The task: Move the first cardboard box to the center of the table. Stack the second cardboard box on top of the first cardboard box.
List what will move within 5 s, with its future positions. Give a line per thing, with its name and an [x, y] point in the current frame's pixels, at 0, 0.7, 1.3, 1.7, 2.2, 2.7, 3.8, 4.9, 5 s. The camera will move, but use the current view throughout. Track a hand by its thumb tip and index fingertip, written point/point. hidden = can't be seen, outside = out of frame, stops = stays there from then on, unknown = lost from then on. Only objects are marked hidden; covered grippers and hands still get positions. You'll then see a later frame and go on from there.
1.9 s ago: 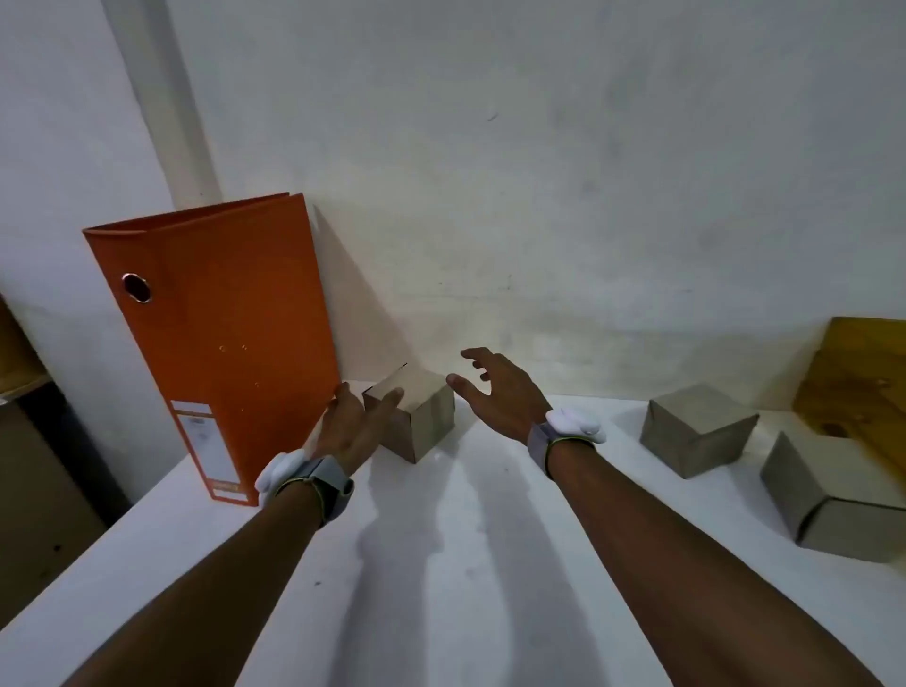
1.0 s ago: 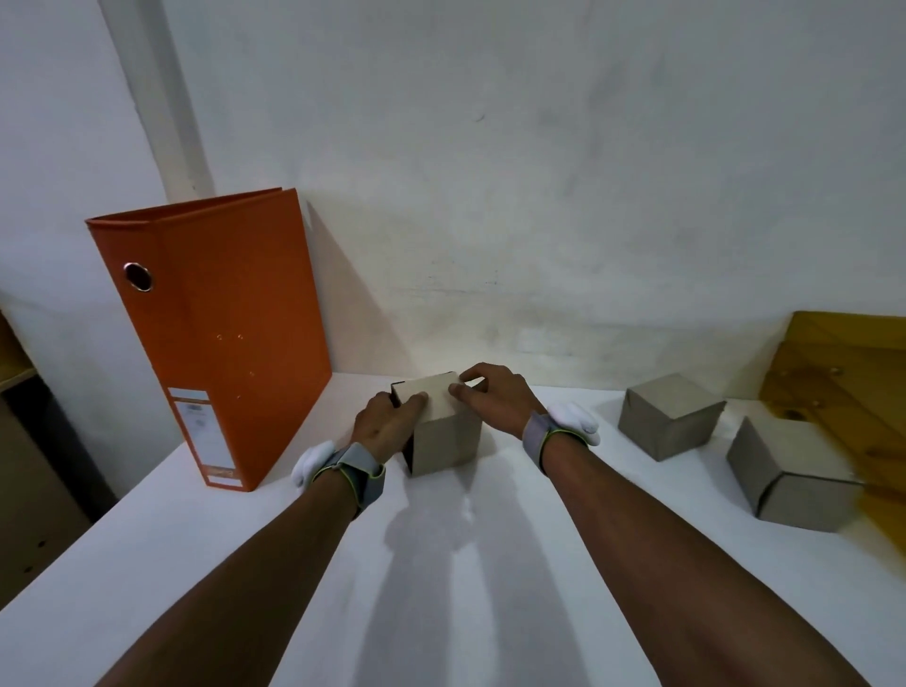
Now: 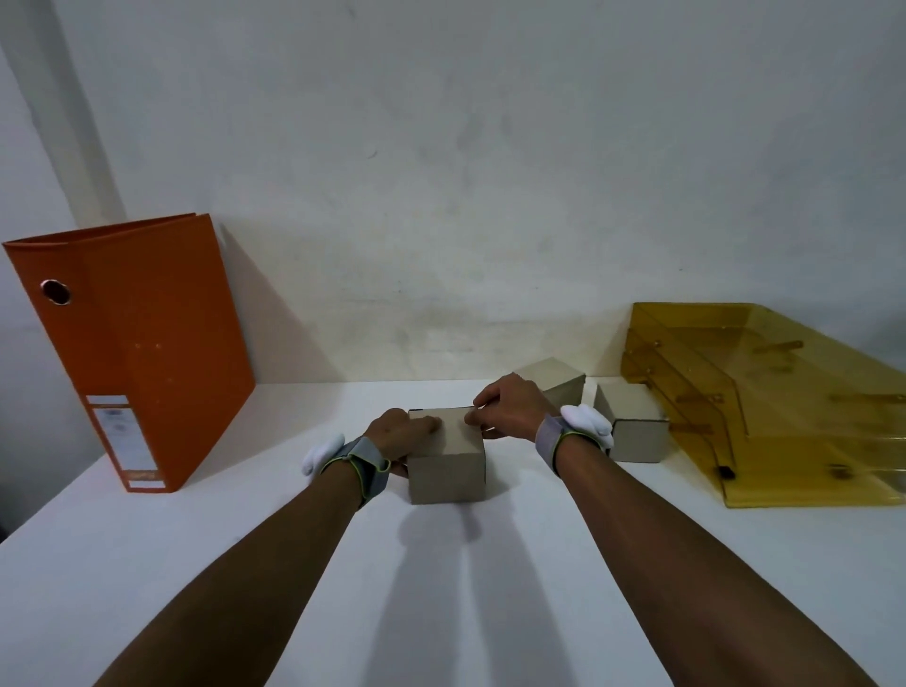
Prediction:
small cardboard box: [553, 382] [553, 382] [547, 389] [546, 388] [517, 363] [464, 373] [446, 407] stops
left hand: [437, 424]/[425, 438] [451, 384]/[421, 382] [527, 370]/[512, 386] [536, 376]/[529, 389] [506, 353]/[490, 364] [450, 354]/[435, 369] [440, 438]/[391, 394] [431, 465]/[400, 414] [431, 458]/[395, 398]
right hand: [471, 425]/[477, 415] [502, 394]/[509, 384] [555, 363]/[574, 357] [560, 363]/[574, 367] [541, 344]/[543, 348] [486, 352]/[495, 364] [472, 448]/[496, 398] [476, 463]/[497, 419] [483, 459]/[504, 417]

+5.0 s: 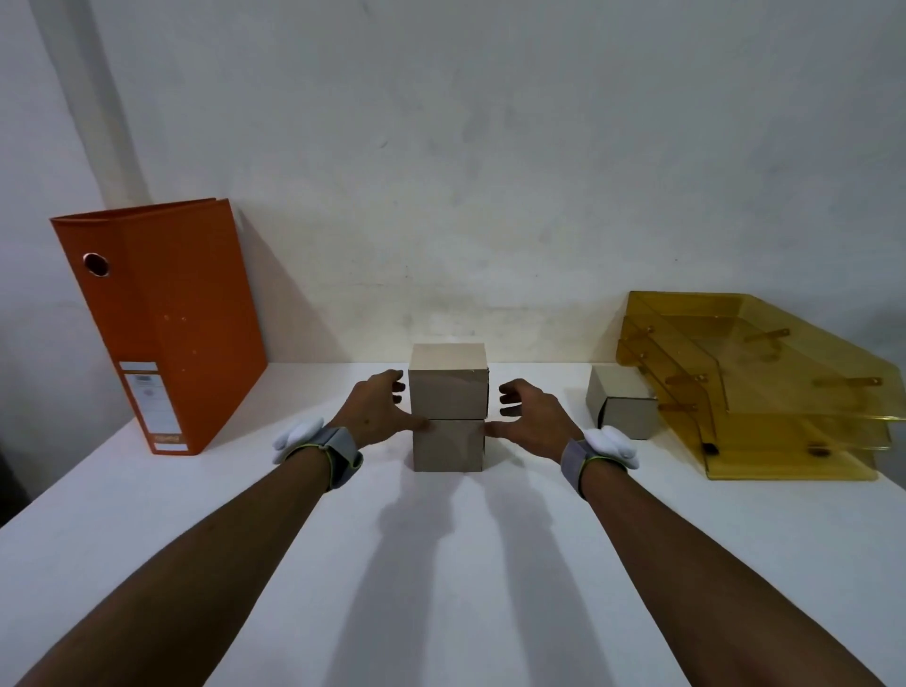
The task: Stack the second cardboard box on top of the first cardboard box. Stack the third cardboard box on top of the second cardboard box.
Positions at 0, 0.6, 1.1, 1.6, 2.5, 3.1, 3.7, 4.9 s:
small cardboard box: [621, 401] [621, 401] [624, 397] [624, 393] [594, 340] [572, 275] [493, 270] [450, 330]
left hand: [434, 425]/[401, 372] [494, 368]/[468, 309] [573, 358]/[554, 337] [586, 380]/[583, 397] [606, 346]/[564, 335] [574, 274]/[534, 258] [463, 273]/[465, 248] [417, 337]/[408, 293]
right hand: [481, 428]/[503, 392] [557, 383]/[571, 359] [601, 394]/[644, 364] [587, 415]/[645, 389] [611, 351]/[611, 338] [596, 279]/[617, 257] [508, 300]/[510, 256] [471, 354]/[478, 315]

